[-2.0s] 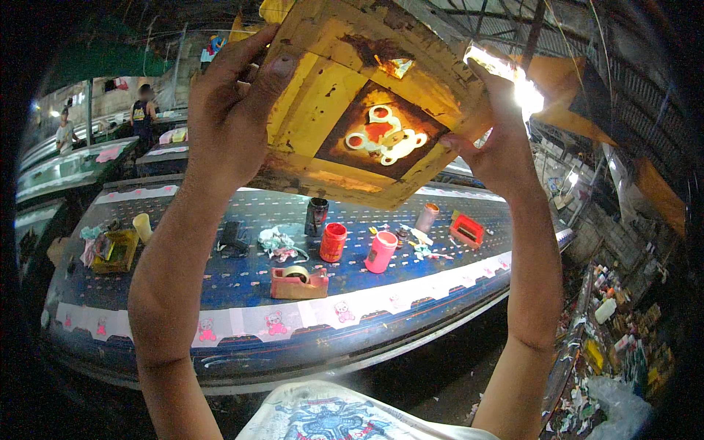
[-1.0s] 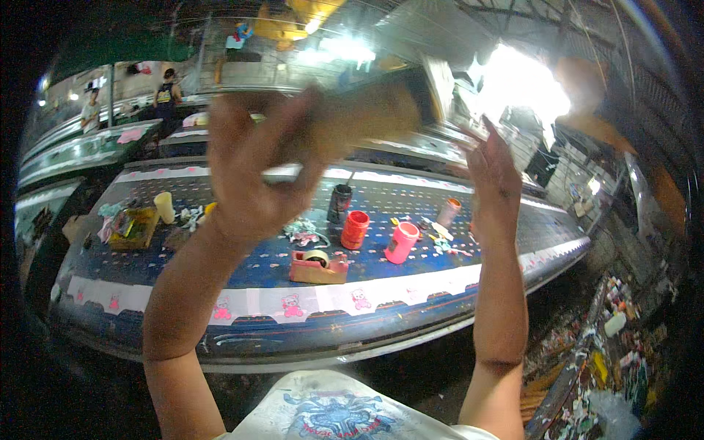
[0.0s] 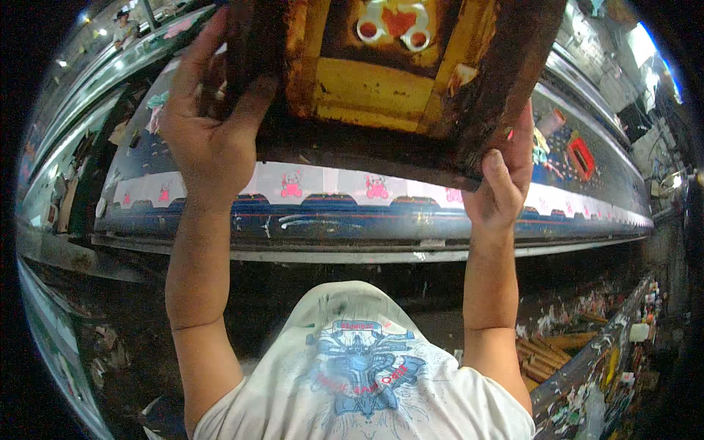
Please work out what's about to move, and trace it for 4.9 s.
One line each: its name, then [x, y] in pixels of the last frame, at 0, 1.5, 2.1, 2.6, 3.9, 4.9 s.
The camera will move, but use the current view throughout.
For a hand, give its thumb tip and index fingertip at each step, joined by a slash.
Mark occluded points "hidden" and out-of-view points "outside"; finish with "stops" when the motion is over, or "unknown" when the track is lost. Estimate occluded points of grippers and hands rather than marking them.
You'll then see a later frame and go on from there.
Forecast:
wooden screen-printing frame with teddy bear stencil: [385, 49] [229, 223] [367, 181] [377, 186] [377, 193] [374, 195]
left hand: [263, 77]/[216, 23] [223, 272]/[191, 259] [324, 203]/[310, 178] [336, 199]/[330, 174] [338, 203]/[332, 179] [337, 210]/[326, 182]
right hand: [488, 153]/[510, 86] [412, 136]/[428, 103] [423, 225]/[422, 204] [413, 237]/[426, 214] [429, 234]/[438, 213] [453, 239]/[457, 223]

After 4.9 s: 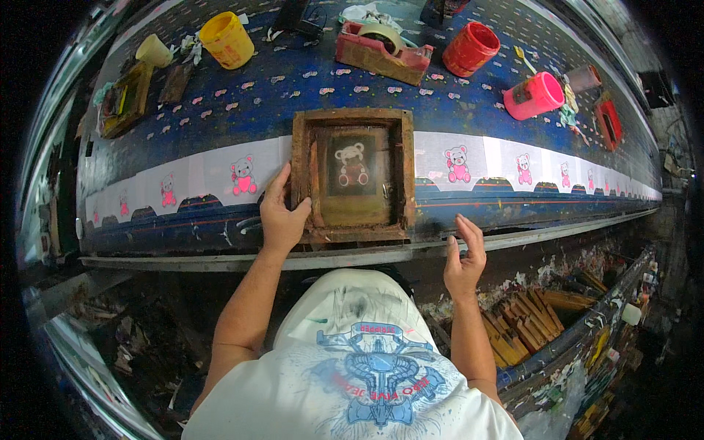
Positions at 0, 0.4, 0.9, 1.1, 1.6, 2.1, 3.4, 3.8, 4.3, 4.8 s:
wooden screen-printing frame with teddy bear stencil: [352, 175] [353, 173] [381, 106] outside hidden hidden hidden hidden hidden hidden
left hand: [307, 200]/[288, 165] [299, 198]/[289, 172] [283, 158]/[254, 120] [263, 73]/[196, 9] unknown
right hand: [452, 238]/[458, 220] [431, 239]/[436, 215] [457, 218]/[475, 184] [552, 195]/[581, 160] unknown

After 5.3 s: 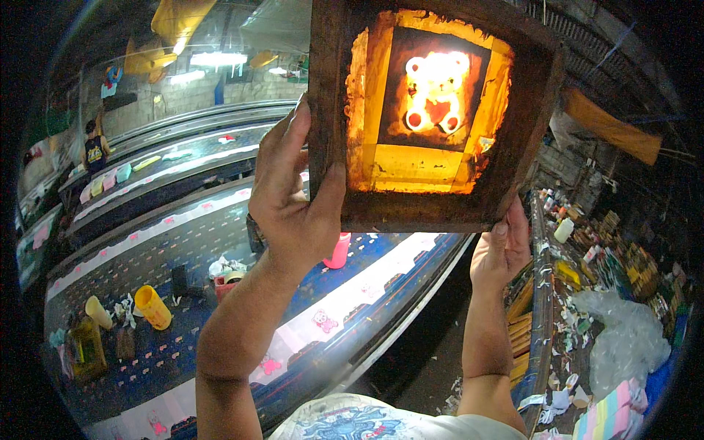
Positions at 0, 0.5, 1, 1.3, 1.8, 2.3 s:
wooden screen-printing frame with teddy bear stencil: [431, 106] [370, 196] [256, 314] [266, 356] [269, 365] [270, 366]
left hand: [329, 166]/[300, 106] [283, 186]/[251, 138] [230, 354]/[203, 333] [248, 388]/[227, 373] [252, 395]/[231, 380] [251, 395]/[232, 381]
right hand: [500, 226]/[509, 193] [468, 236]/[484, 203] [330, 331]/[324, 314] [324, 359]/[315, 348] [325, 364]/[318, 359] [325, 366]/[317, 359]

